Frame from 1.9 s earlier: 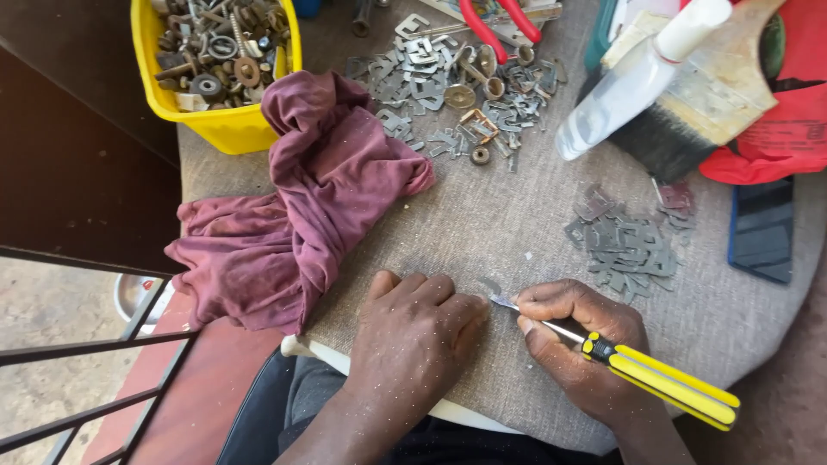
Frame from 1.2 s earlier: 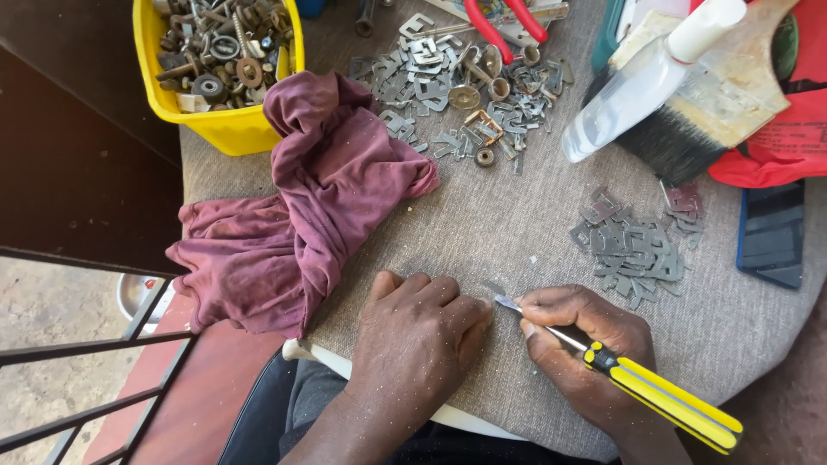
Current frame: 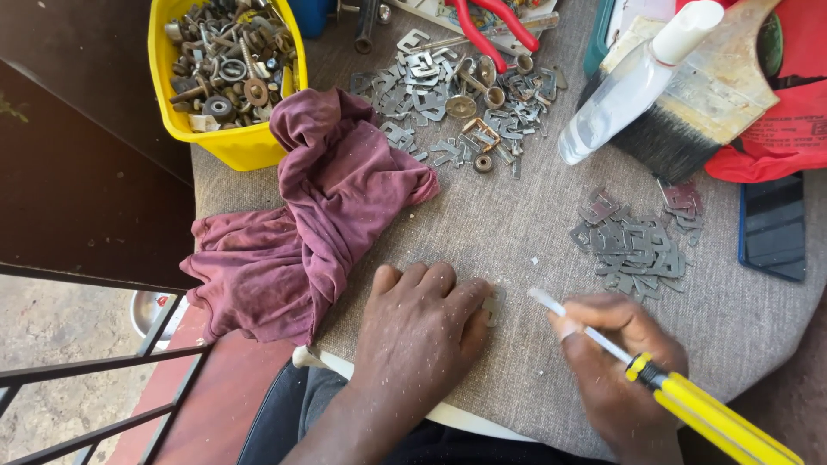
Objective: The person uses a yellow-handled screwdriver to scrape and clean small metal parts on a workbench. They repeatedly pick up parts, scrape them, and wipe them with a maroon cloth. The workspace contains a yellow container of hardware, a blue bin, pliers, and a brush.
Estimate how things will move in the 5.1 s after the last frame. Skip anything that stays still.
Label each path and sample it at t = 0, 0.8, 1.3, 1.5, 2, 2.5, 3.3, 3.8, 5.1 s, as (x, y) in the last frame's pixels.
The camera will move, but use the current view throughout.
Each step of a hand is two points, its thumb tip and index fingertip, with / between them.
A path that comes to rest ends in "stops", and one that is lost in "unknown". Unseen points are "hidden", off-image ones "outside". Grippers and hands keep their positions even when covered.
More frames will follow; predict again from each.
yellow-handled screwdriver: (659, 382) (610, 414) (619, 385) (621, 380) (621, 378) (626, 373) (614, 351) (608, 350) (604, 346)
left hand: (484, 310)/(483, 297) (473, 294)/(449, 301) (501, 308)/(466, 314) (503, 311)/(471, 288) stops
right hand: (566, 325)/(569, 313) (529, 351)/(530, 347) (530, 336)/(529, 325) (534, 336)/(530, 326) (533, 334)/(532, 327) (537, 335)/(531, 326) (524, 318)/(520, 312) (524, 320)/(519, 312) (517, 311)/(514, 304)

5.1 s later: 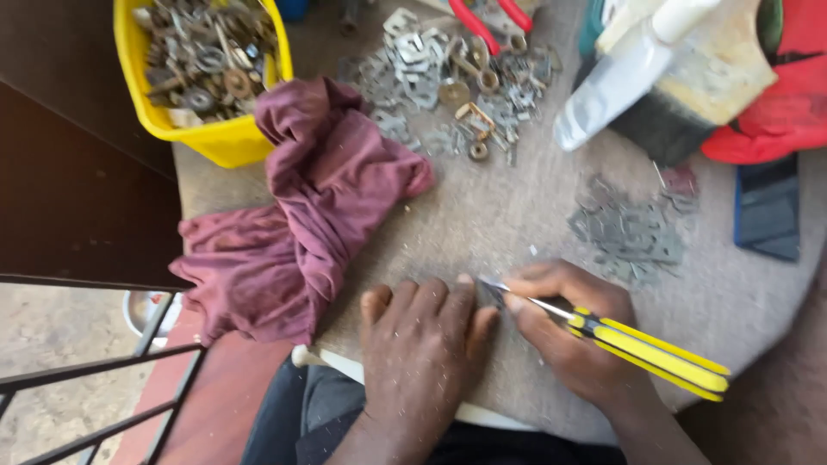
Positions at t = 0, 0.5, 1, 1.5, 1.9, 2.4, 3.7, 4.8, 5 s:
yellow-handled screwdriver: (600, 331) (619, 353) (615, 346) (609, 343) (585, 325) (653, 372) (596, 378) (596, 360) (599, 357)
left hand: (494, 302)/(468, 281) (500, 309)/(469, 282) (503, 307)/(471, 282) (502, 308)/(473, 281) (498, 310)/(471, 285) (496, 293)/(488, 299) (492, 291)/(469, 312) (486, 289)/(463, 315) (486, 288)/(463, 311)
right hand: (512, 299)/(509, 293) (531, 320)/(526, 309) (530, 312)/(525, 304) (529, 312)/(521, 305) (508, 299)/(508, 292) (556, 328)/(555, 311) (523, 321)/(526, 319) (523, 313)/(522, 305) (520, 307)/(518, 299)

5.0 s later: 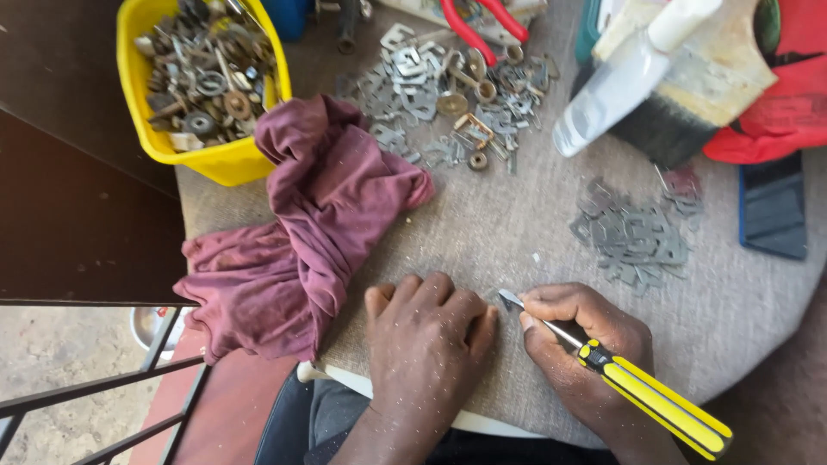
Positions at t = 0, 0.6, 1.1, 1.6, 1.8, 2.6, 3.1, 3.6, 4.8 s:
yellow-handled screwdriver: (610, 368) (615, 388) (643, 398) (618, 365) (596, 344) (662, 371) (667, 365) (664, 362) (481, 257)
small notched metal plate: (495, 300) (496, 303) (499, 304) (497, 300) (497, 299) (501, 307) hidden hidden (464, 263)
left hand: (492, 300)/(470, 324) (495, 305)/(472, 330) (494, 308)/(473, 327) (496, 306)/(475, 325) (494, 305)/(474, 326) (491, 312)/(478, 318) (483, 306)/(478, 313) (494, 312)/(487, 317) (437, 257)/(447, 236)
right hand: (528, 318)/(525, 310) (535, 334)/(533, 328) (546, 350)/(544, 344) (530, 324)/(529, 315) (519, 300)/(517, 292) (563, 314)/(571, 301) (570, 311)/(576, 299) (568, 308)/(575, 297) (478, 280)/(476, 274)

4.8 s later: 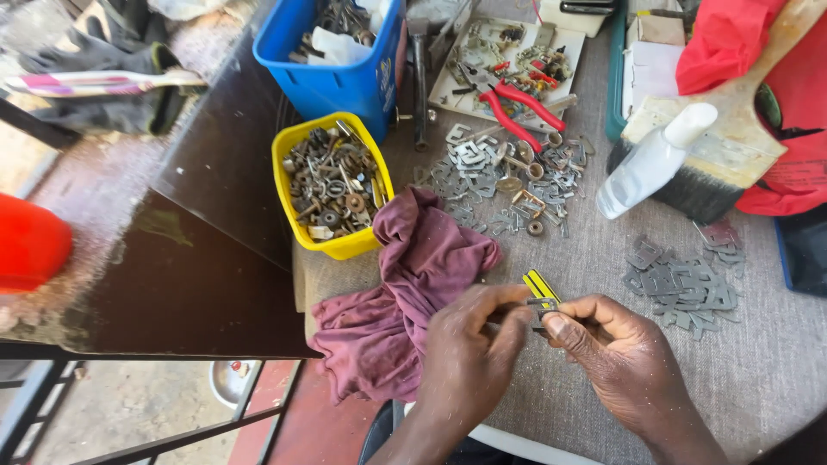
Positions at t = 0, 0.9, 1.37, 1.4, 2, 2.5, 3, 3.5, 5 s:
maroon cloth: (398, 291) (410, 293) (398, 307) (399, 306) (399, 305) (408, 304) (411, 304) stops
small notched metal plate: (541, 314) (516, 299) (490, 283) (492, 280) (482, 281) (496, 275) (493, 294) (484, 272) (506, 296)
left hand: (525, 310)/(528, 293) (501, 310)/(502, 302) (464, 279)/(465, 296) (461, 279)/(463, 296) (451, 265)/(453, 285) (454, 268)/(471, 263) (460, 279)/(466, 247) (483, 303)/(482, 263) (452, 287)/(469, 280)
right hand: (552, 326)/(548, 322) (516, 309)/(513, 297) (495, 286)/(489, 278) (494, 288)/(490, 279) (488, 289)/(480, 282) (519, 275)/(517, 278) (492, 305)/(482, 272) (488, 290)/(490, 274) (511, 302)/(512, 307)

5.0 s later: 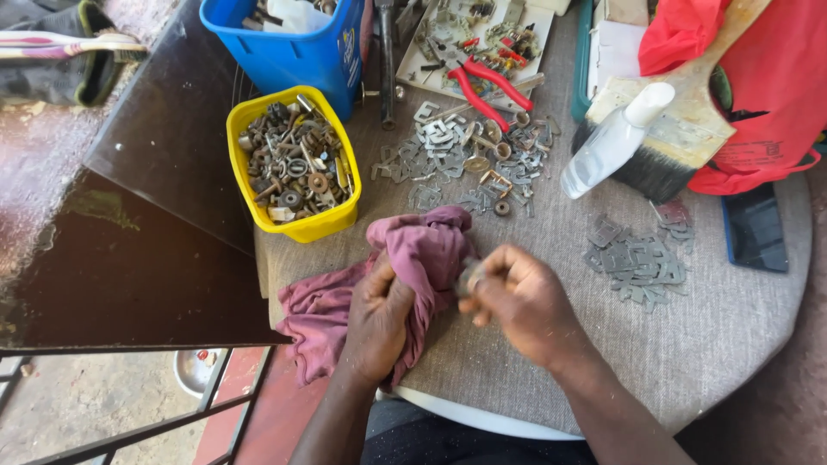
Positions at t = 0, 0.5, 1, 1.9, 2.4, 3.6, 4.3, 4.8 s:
yellow-handled screwdriver: (568, 317) (568, 317) (568, 317) (541, 292) (643, 202) (687, 257) (656, 264) (677, 324)
maroon cloth: (381, 287) (373, 299) (384, 289) (355, 270) (340, 274) (362, 285) stops
small notched metal plate: (470, 276) (488, 263) (505, 250) hidden hidden hidden hidden hidden
small notched metal plate: hidden hidden hidden hidden hidden (514, 262) (497, 284) (515, 317)
left hand: (416, 269)/(433, 262) (442, 275)/(446, 258) (389, 245)/(390, 220) (449, 293)/(436, 264) (448, 232)/(440, 229) (521, 282)/(517, 239) (491, 303)/(488, 253) (505, 325)/(514, 323)
right hand: (475, 282)/(476, 287) (438, 302)/(441, 257) (518, 268)/(517, 245) (513, 317)/(517, 281) (640, 241)/(611, 200) (629, 265)/(633, 283) (612, 287)/(626, 261) (628, 325)/(609, 316)

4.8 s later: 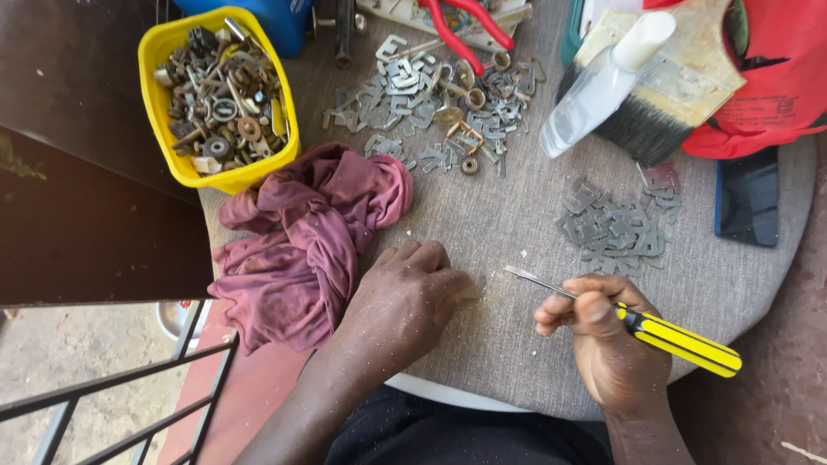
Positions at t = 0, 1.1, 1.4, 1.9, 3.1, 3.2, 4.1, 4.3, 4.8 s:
yellow-handled screwdriver: (625, 318) (550, 366) (553, 365) (565, 354) (588, 347) (583, 348) (534, 366) (553, 333) (579, 278)
left hand: (458, 295)/(469, 293) (472, 291)/(464, 297) (473, 293)/(463, 297) (471, 286)/(462, 290) (447, 281)/(443, 262) (449, 293)/(443, 289) (447, 294)/(449, 291) (447, 295)/(450, 288) (435, 303)/(444, 282)
right hand: (588, 301)/(571, 289) (505, 324)/(505, 319) (509, 325)/(507, 320) (516, 315)/(512, 310) (527, 308)/(528, 297) (524, 309)/(526, 298) (489, 320)/(488, 313) (497, 303)/(496, 291) (534, 249)/(522, 231)

